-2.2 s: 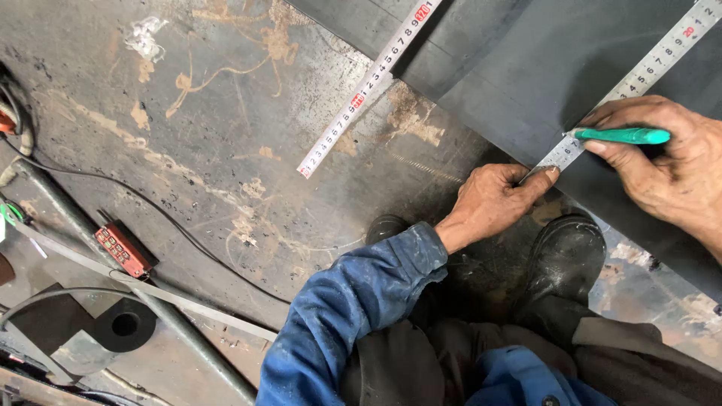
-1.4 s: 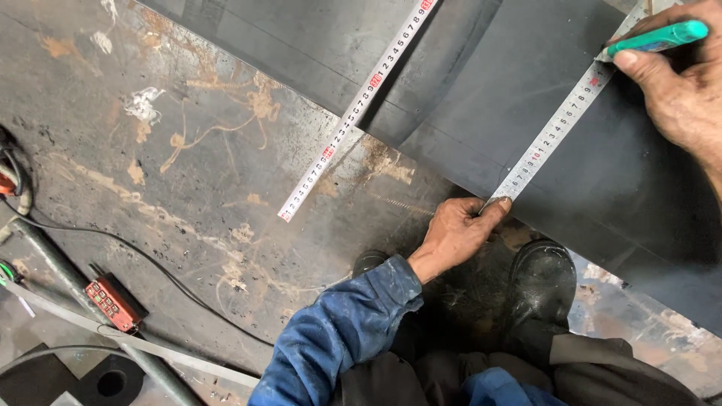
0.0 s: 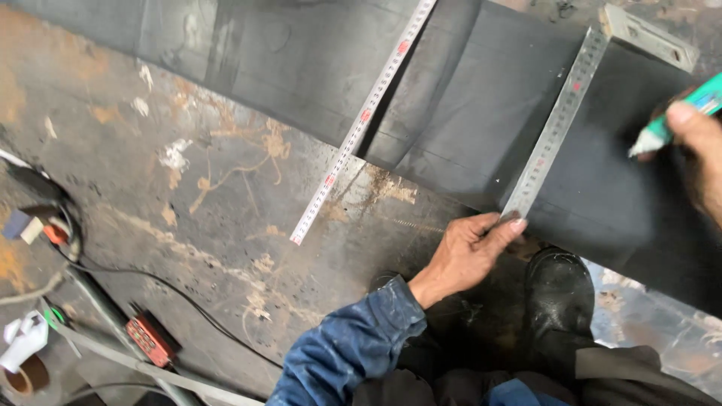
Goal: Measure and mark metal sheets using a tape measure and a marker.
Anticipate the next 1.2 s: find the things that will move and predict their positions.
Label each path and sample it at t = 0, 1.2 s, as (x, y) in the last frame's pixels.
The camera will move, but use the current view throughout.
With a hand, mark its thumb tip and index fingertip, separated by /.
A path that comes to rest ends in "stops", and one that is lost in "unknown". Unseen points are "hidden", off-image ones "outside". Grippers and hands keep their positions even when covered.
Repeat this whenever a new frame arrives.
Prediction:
green marker pen: (680, 116) (682, 249)
steel try square: (561, 116) (356, 140)
left hand: (518, 228)/(519, 230) (406, 111)/(416, 115)
right hand: (677, 116)/(666, 130) (677, 259)/(658, 247)

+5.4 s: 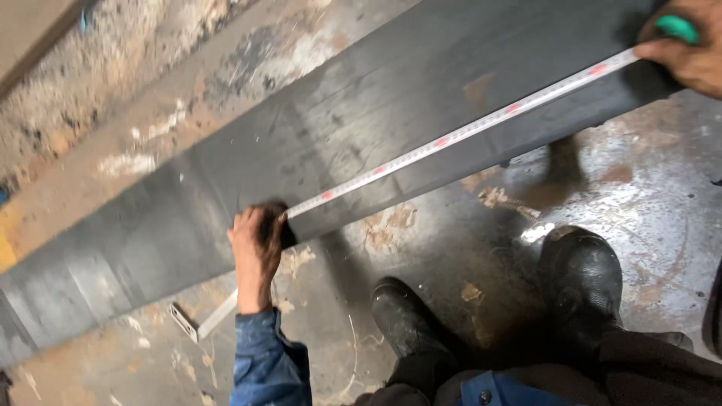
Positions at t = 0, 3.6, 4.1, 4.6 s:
white measuring tape strip: (451, 139) (399, 170) (394, 191) (541, 141)
left hand: (285, 216)/(278, 213) (337, 200)/(331, 192) (339, 200)/(333, 189) (378, 206)/(369, 195)

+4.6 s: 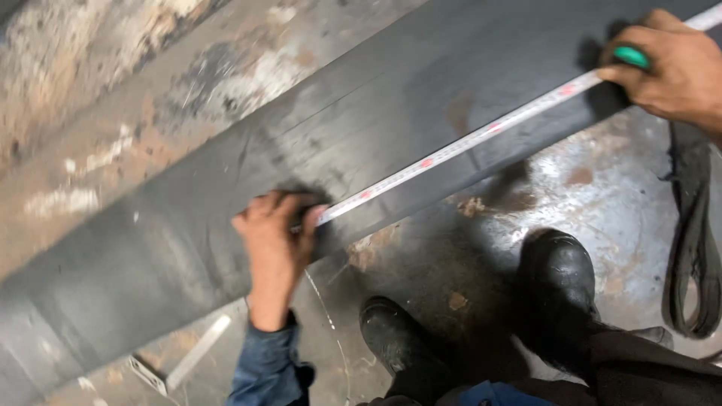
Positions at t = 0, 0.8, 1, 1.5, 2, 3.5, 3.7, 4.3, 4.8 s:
green marker pen: (631, 56) (632, 47) (610, 39) outside outside outside outside outside outside
white measuring tape strip: (474, 139) outside outside outside outside hidden outside outside outside
left hand: (323, 209)/(313, 199) (561, 101)/(546, 89) (532, 95)/(515, 86) (460, 104)/(442, 92) (446, 108)/(428, 98) unknown
right hand: (599, 73)/(611, 67) (627, 66)/(627, 44) (623, 53)/(610, 20) outside outside outside outside outside outside

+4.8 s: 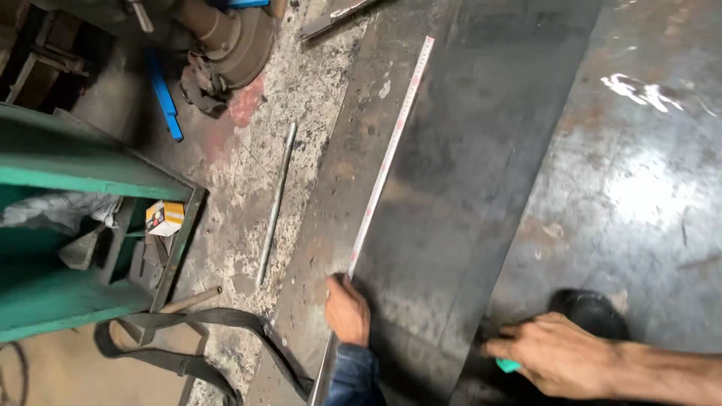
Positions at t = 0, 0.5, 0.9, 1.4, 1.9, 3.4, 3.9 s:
green marker pen: (508, 364) (472, 281) (465, 255) (514, 295) (500, 220) outside outside
white measuring tape strip: (376, 194) (381, 176) (364, 195) (334, 244) (347, 203) (456, 138) (439, 133)
left hand: (347, 279)/(342, 282) (351, 276)/(347, 275) (346, 275)/(341, 273) (334, 264)/(333, 269) (326, 284)/(322, 281) (381, 264)/(376, 265) (371, 258)/(365, 259)
right hand: (522, 375)/(489, 354) (461, 296)/(447, 283) (455, 269)/(450, 260) (501, 316)/(496, 305) (485, 241)/(483, 233) outside outside

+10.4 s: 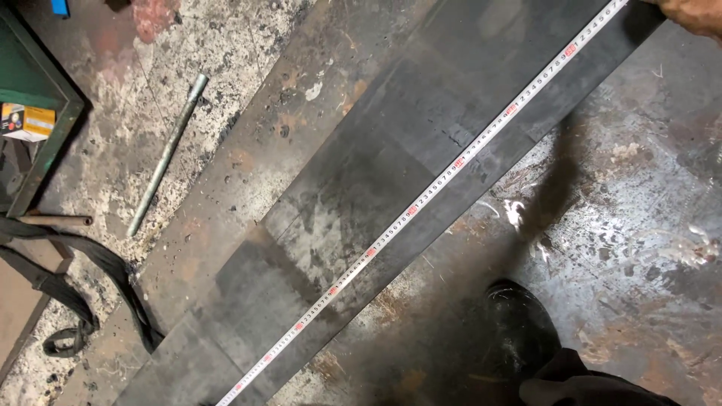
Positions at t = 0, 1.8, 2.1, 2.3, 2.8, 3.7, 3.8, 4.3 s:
white measuring tape strip: hidden (390, 268) (385, 276) (383, 276) (379, 278) (371, 283) stops

